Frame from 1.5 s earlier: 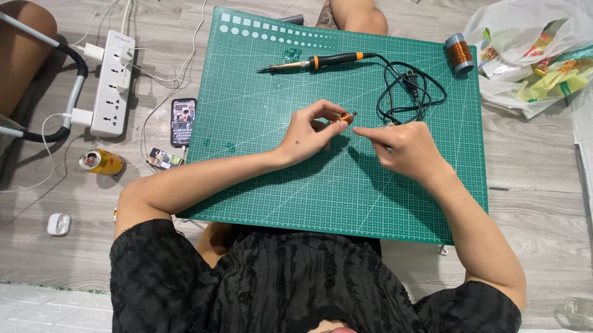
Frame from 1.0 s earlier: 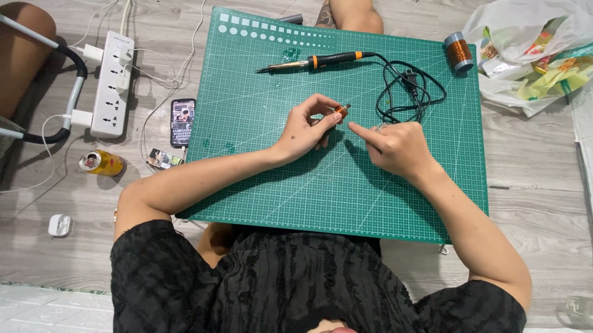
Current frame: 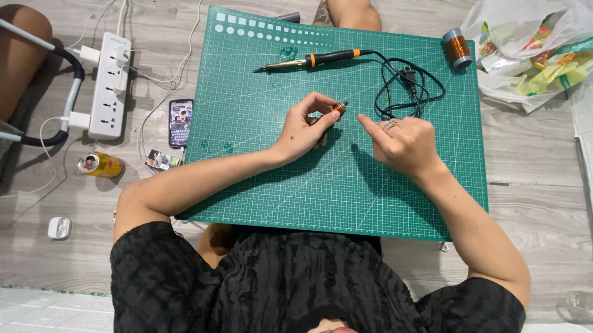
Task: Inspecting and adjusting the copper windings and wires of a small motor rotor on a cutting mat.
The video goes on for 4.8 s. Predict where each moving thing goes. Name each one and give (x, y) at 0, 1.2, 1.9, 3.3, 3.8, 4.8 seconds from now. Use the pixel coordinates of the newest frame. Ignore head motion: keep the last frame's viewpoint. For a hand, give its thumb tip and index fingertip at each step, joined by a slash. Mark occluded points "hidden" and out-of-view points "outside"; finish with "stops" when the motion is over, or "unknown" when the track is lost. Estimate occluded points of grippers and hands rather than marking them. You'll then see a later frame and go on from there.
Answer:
small motor rotor with copper windings: (331, 115) (331, 114) (331, 114) (336, 121) (344, 140) (343, 145)
left hand: (335, 111)/(335, 103) (335, 110)/(335, 103) (335, 112)/(335, 104) (337, 117)/(340, 109) (346, 137)/(352, 124) (349, 152)/(351, 140)
right hand: (386, 122)/(363, 114) (378, 125)/(355, 120) (372, 127)/(349, 125) (376, 122)/(354, 125) (368, 133)/(356, 132) (360, 128)/(375, 133)

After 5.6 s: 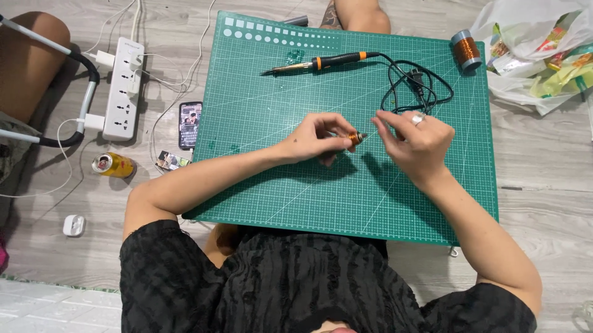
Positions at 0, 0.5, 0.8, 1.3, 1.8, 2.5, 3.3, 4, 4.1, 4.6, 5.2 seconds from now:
small motor rotor with copper windings: (346, 141) (334, 133) (333, 132) (350, 153) (348, 151) (337, 127) (349, 150) (345, 143) (344, 139) (341, 130) (340, 128)
left hand: (347, 142)/(354, 133) (340, 125)/(344, 118) (339, 123)/(343, 118) (350, 154)/(361, 135) (353, 156)/(354, 149) (340, 123)/(343, 116) (352, 153)/(357, 143) (349, 147)/(353, 137) (351, 142)/(352, 131) (349, 130)/(350, 117) (347, 127)/(350, 116)
right hand: (378, 115)/(380, 118) (374, 124)/(372, 128) (363, 142)/(359, 142) (365, 136)/(362, 135) (363, 133)/(362, 135) (364, 132)/(355, 133) (362, 130)/(363, 131) (362, 137)/(364, 139) (360, 136)/(364, 136) (364, 135)/(360, 140) (367, 131)/(360, 135)

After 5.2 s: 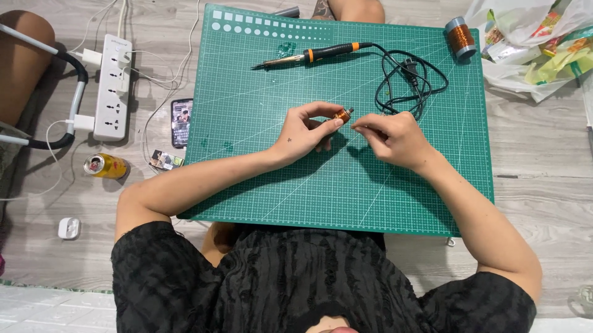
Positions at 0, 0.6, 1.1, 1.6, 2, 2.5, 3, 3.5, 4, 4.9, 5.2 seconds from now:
small motor rotor with copper windings: (334, 121) (331, 124) (328, 128) (338, 129) (342, 143) (342, 146) (343, 146) (338, 141) (337, 130) (334, 122) (337, 122)
left hand: (340, 120)/(343, 108) (335, 116)/(340, 107) (328, 116)/(340, 112) (338, 134)/(348, 120) (347, 151)/(351, 132) (350, 155)/(348, 129) (350, 157)/(351, 139) (348, 149)/(347, 132) (348, 137)/(344, 121) (344, 130)/(341, 112) (342, 125)/(344, 112)

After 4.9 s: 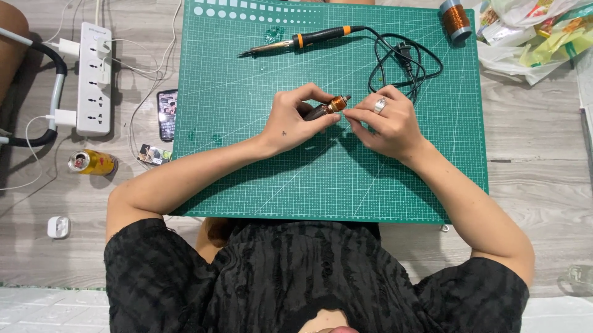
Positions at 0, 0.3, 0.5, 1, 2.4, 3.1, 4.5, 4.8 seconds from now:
small motor rotor with copper windings: (325, 109) (328, 109) (327, 108) (321, 118) (327, 124) (331, 121) stops
left hand: (335, 117)/(332, 99) (333, 112)/(335, 98) (329, 108)/(332, 98) (329, 105)/(333, 104) (333, 106)/(346, 110) (336, 126)/(343, 108) (336, 122)/(343, 94) (332, 120)/(342, 95)
right hand: (350, 109)/(347, 112) (353, 110)/(348, 114) (353, 109)/(349, 113) (349, 112)/(344, 117) (349, 114)/(344, 101) (352, 112)/(350, 103) (353, 106)/(347, 97) (353, 107)/(346, 98)

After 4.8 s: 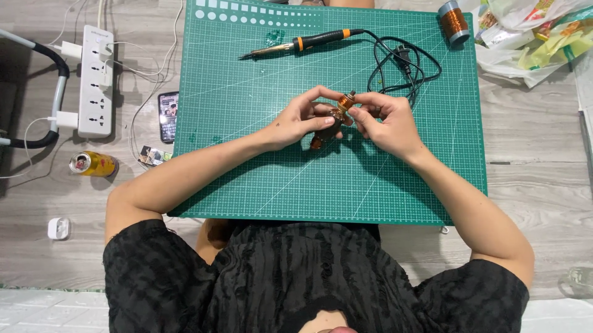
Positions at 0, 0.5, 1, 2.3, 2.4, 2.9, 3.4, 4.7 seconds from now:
left hand: (332, 122)/(343, 97) (341, 134)/(344, 101) (334, 126)/(346, 95) (343, 134)/(344, 96) (341, 134)/(344, 97) (338, 129)/(345, 97) (342, 135)/(345, 96) (339, 129)/(348, 97)

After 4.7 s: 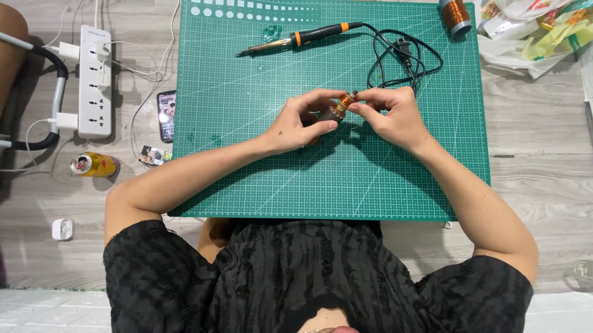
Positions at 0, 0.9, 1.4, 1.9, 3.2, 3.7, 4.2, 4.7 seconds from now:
left hand: (337, 125)/(346, 92) (336, 118)/(346, 91) (334, 119)/(339, 93) (333, 108)/(347, 90) (334, 114)/(342, 91) (340, 123)/(346, 92) (333, 111)/(345, 88) (338, 120)/(345, 92)

